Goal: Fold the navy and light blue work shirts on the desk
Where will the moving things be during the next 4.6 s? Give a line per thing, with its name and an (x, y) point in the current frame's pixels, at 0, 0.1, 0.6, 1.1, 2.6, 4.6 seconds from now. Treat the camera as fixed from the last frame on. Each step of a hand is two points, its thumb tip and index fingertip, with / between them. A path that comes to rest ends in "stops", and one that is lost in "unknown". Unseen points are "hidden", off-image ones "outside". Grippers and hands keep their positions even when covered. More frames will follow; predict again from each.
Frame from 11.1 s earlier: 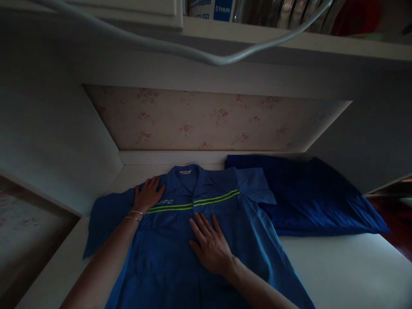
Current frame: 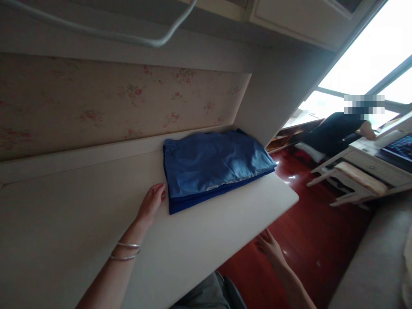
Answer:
light blue NJPC work shirt: (216, 161) (216, 161) (213, 162) (215, 159) (103, 269) (69, 243)
left hand: (164, 185)/(164, 185) (166, 180)/(165, 179) (174, 170)/(173, 170) (172, 159)/(175, 160) outside (199, 194)/(193, 183)

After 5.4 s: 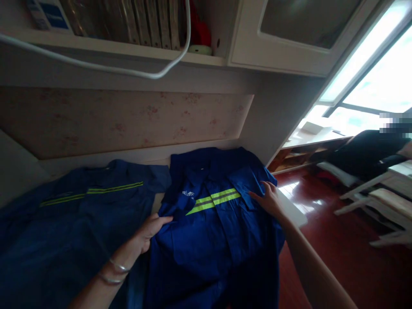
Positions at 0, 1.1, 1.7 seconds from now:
navy work shirt with wide reflective stripe: (216, 232) (27, 258) (86, 239)
right hand: (251, 192)/(260, 185) (138, 154)/(145, 150) (166, 180)/(167, 179)

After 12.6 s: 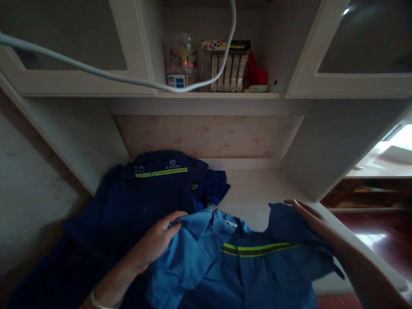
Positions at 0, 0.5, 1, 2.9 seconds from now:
light blue work shirt with green stripe: (235, 266) (132, 184) (147, 206) (141, 211)
left hand: (182, 222)/(188, 214) (78, 128)/(80, 118) (131, 180)/(131, 173) unknown
right hand: (289, 206)/(284, 203) (210, 140)/(213, 138) (190, 180)/(193, 170) (147, 292)/(152, 257)

